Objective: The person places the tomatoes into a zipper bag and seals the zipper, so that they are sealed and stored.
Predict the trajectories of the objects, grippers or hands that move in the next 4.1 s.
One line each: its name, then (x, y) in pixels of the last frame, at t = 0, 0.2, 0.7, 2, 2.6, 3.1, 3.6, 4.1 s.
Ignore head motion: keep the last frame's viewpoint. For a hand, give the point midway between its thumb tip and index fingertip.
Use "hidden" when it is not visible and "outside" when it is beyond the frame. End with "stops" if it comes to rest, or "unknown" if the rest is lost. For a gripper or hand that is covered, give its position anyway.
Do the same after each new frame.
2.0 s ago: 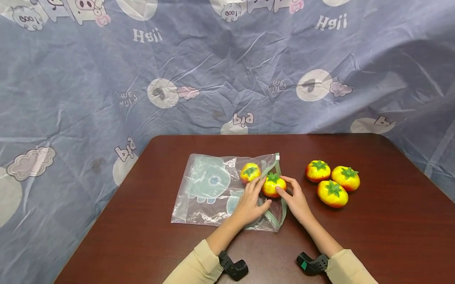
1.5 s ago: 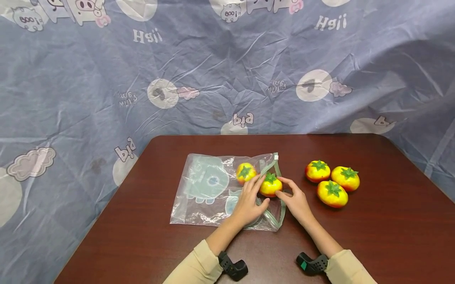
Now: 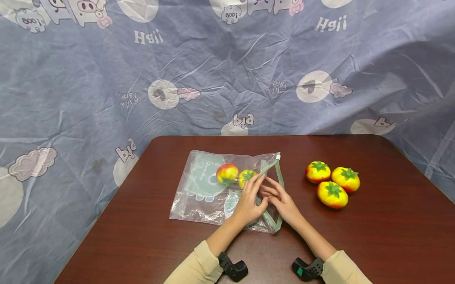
right hand: (272, 187) (272, 188) (278, 186) (358, 175) (362, 171) (356, 171) (354, 173) (359, 173)

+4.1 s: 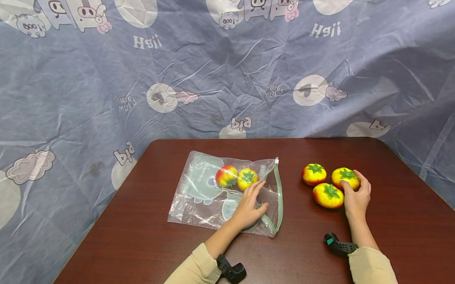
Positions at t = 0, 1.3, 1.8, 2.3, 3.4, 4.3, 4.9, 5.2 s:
yellow-red tomato: (346, 179) (333, 172) (327, 172) (318, 172) (295, 177) (280, 183) (275, 186) (274, 187)
yellow-red tomato: (328, 196) (328, 196) (328, 196) (328, 196) (328, 196) (329, 208) (326, 215) (329, 213)
right hand: (354, 174) (341, 171) (335, 171) (326, 172) (302, 176) (284, 182) (279, 184) (277, 185)

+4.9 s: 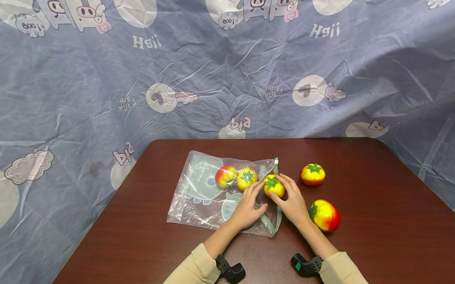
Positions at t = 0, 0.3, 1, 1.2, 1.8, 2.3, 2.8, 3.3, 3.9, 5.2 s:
yellow-red tomato: (226, 177) (226, 177) (226, 177) (226, 177) (224, 174) (220, 172) (215, 171) (212, 170) stops
yellow-red tomato: (247, 178) (247, 178) (247, 178) (247, 178) (243, 176) (239, 176) (232, 175) (231, 174) stops
yellow-red tomato: (274, 186) (273, 187) (268, 189) (268, 189) (266, 186) (262, 185) (255, 182) (252, 181) (249, 178) (249, 178)
yellow-red tomato: (325, 215) (328, 214) (329, 214) (329, 216) (331, 222) (333, 225) stops
right hand: (278, 184) (276, 186) (277, 186) (276, 186) (280, 185) (277, 186) (275, 186) (273, 188) (269, 191) (296, 194)

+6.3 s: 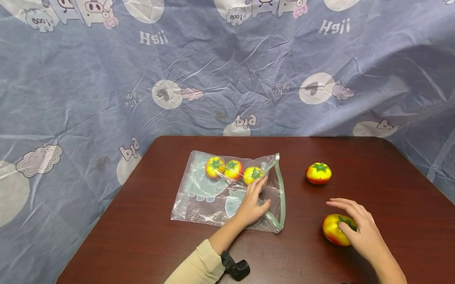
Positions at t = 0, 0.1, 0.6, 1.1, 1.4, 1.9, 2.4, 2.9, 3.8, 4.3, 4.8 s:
yellow-red tomato: (339, 230) (339, 230) (335, 231) (330, 223) (329, 224) (327, 223) (324, 220) (318, 212) (296, 195) (280, 180) (279, 183)
right hand: (338, 212) (336, 214) (333, 221) (332, 219) (333, 220) (333, 220) (333, 219) (324, 210) (307, 193) (292, 178) (290, 181)

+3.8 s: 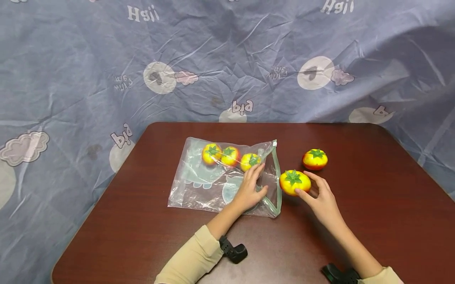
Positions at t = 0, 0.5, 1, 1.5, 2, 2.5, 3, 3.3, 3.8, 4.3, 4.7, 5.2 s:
yellow-red tomato: (212, 154) (212, 154) (212, 154) (212, 154) (212, 154) (212, 154) (212, 154) (212, 154) (212, 154) (206, 156) (201, 155) (196, 156)
yellow-red tomato: (230, 156) (230, 156) (230, 156) (230, 156) (230, 156) (230, 156) (230, 156) (230, 156) (230, 156) (225, 156) (221, 156) (216, 155)
yellow-red tomato: (251, 163) (251, 163) (251, 163) (251, 163) (251, 163) (251, 163) (251, 163) (251, 163) (251, 163) (244, 163) (239, 163) (235, 162)
yellow-red tomato: (295, 183) (279, 168) (277, 171) (275, 174) (274, 174) (273, 173) (271, 174) (271, 174) (271, 174) (267, 172) (262, 170) (257, 169)
right hand: (305, 181) (291, 166) (288, 169) (284, 173) (284, 173) (283, 173) (284, 174) (285, 174) (284, 174) (282, 175) (278, 174) (278, 174)

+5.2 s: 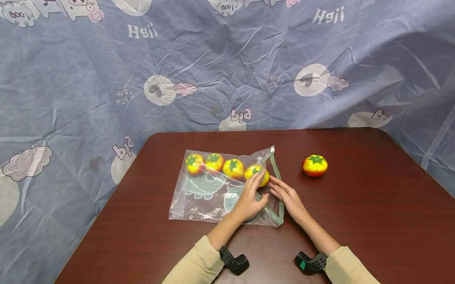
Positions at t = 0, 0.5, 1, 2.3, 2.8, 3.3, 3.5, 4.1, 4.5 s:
right hand: (278, 181) (275, 183) (272, 187) (326, 168) (340, 165) (334, 161) (328, 161) (318, 163) (314, 162)

